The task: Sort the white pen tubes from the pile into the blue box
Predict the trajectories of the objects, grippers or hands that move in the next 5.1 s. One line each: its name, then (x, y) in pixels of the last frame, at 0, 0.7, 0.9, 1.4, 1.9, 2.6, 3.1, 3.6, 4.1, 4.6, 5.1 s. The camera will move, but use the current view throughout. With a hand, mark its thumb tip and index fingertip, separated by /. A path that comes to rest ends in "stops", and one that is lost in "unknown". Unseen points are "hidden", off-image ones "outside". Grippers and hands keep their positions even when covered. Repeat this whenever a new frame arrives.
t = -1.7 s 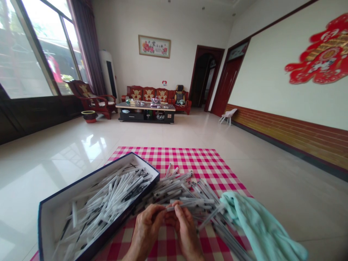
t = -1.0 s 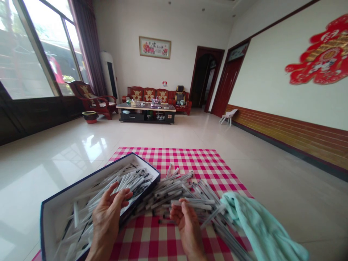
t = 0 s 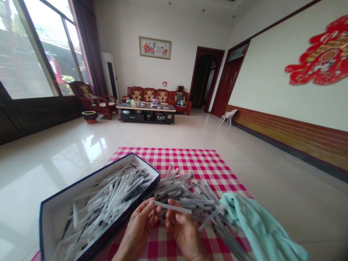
white pen tube: (173, 207) (177, 210) (177, 211) (178, 210) (177, 211) (176, 208) (175, 203) (131, 189) hidden hidden hidden
white pen tube: (211, 217) (211, 217) (211, 217) (211, 217) (211, 217) (211, 217) (211, 217) (211, 217) (210, 221) (203, 215) (180, 199)
left hand: (157, 203)/(155, 200) (165, 217)/(167, 222) (166, 214)/(165, 229) (169, 218)/(171, 220) (168, 213)/(169, 223) (164, 209)/(164, 222) (163, 213)/(163, 222) (129, 193)/(127, 184) (165, 217)/(170, 211) (173, 225)/(177, 219) (165, 214)/(167, 218)
right hand: (177, 211)/(170, 202) (176, 206)/(174, 216) (177, 206)/(174, 216) (177, 205)/(173, 215) (177, 206)/(173, 216) (180, 205)/(176, 216) (179, 208)/(171, 207) (175, 210)/(168, 210) (205, 213)/(200, 210) (197, 219)/(195, 216) (174, 209)/(175, 205)

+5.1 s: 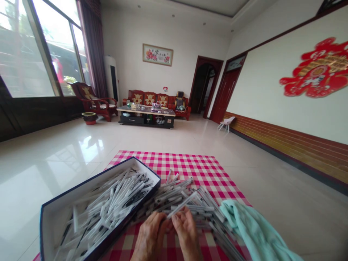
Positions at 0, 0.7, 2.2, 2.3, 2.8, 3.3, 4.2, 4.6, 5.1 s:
white pen tube: (182, 205) (188, 213) stops
left hand: (166, 220)/(168, 224) (167, 223)/(170, 223) (166, 223)/(168, 223) (166, 224)/(168, 223) (166, 223)/(168, 226) (166, 224)/(168, 227) (150, 208)/(150, 204) (132, 200)/(132, 190) (169, 222)/(172, 221)
right hand: (176, 215)/(176, 211) (176, 214)/(173, 218) (175, 216)/(172, 217) (175, 216)/(173, 217) (174, 217)/(172, 219) (175, 217)/(173, 219) (181, 212)/(178, 212) (180, 213)/(177, 212) (178, 214)/(175, 212)

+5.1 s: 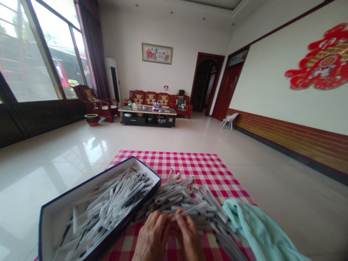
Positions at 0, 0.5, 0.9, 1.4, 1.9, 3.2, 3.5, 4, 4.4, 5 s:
white pen tube: (186, 212) (187, 213) (188, 213) (165, 216) (163, 216) (183, 217) stops
thin pen refill: hidden (165, 217) (122, 193) hidden hidden hidden hidden hidden hidden hidden
left hand: (169, 223)/(173, 222) (159, 218)/(163, 224) (119, 197)/(120, 192) (153, 206)/(153, 197) (152, 207)/(152, 200) (168, 220)/(167, 237) (168, 217)/(167, 238) (167, 226)/(170, 233) (170, 227)/(166, 245) (167, 228)/(169, 236)
right hand: (179, 214)/(175, 212) (180, 212)/(176, 213) (179, 213)/(178, 213) (164, 238)/(160, 238) (173, 223)/(165, 221) (177, 215)/(175, 230) (177, 215)/(174, 230) (178, 214)/(176, 222) (177, 215)/(177, 228) (181, 213)/(176, 226)

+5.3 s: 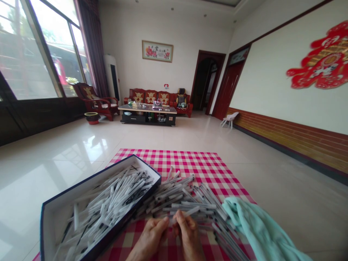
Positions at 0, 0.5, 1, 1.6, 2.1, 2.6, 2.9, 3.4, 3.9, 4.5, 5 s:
white pen tube: (185, 215) (184, 214) (184, 215) (187, 213) (193, 215) (194, 214) (191, 222) (182, 219) (180, 218) hidden hidden
left hand: (169, 215)/(167, 238) (169, 225)/(172, 225) (170, 220)/(165, 243) (179, 225)/(180, 248) (185, 230)/(186, 242) (181, 228)/(181, 248) (185, 231)/(182, 251) (179, 222)/(180, 235) unknown
right hand: (180, 211)/(175, 225) (182, 210)/(177, 223) (180, 211)/(178, 227) (191, 205)/(182, 213) (196, 208)/(187, 223) (196, 205)/(190, 219) (202, 199)/(199, 212) (200, 203)/(192, 203) (187, 225)/(178, 218) (202, 227)/(198, 220) unknown

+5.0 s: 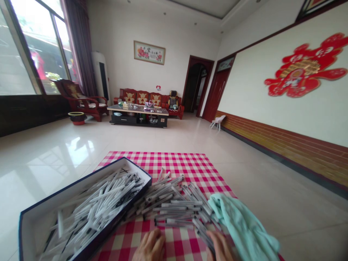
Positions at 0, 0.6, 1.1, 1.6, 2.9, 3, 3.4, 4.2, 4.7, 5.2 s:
bunch of white pens: (200, 202) (200, 202) (196, 200) (186, 200) (175, 210) (172, 213) (170, 216) (178, 209) stops
white pen tube: hidden hidden hidden hidden hidden hidden hidden (163, 212) (158, 220) (155, 226)

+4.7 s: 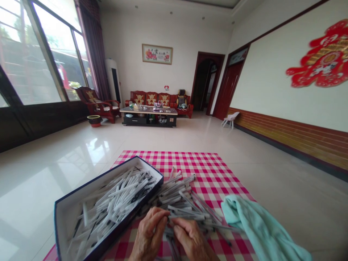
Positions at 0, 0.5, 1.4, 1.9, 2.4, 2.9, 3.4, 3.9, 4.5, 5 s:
white pen tube: (172, 217) (169, 224) (166, 218) (166, 218) (166, 219) (170, 219) (168, 218) (176, 210) (178, 210) (189, 210)
left hand: (165, 219)/(172, 214) (165, 221)/(161, 233) (160, 219)/(160, 228) (159, 220)/(159, 230) (158, 220)/(158, 228) (134, 204)/(133, 198) (161, 221)/(164, 215) (134, 206)/(136, 205) (121, 201)/(122, 192) (170, 229)/(171, 216)
right hand: (176, 225)/(170, 226) (174, 230)/(168, 235) (173, 226)/(165, 220) (171, 225)/(164, 220) (172, 225)/(165, 220) (176, 225)/(168, 216) (177, 225)/(167, 215) (179, 222)/(171, 213) (185, 217)/(179, 209) (198, 205)/(197, 199)

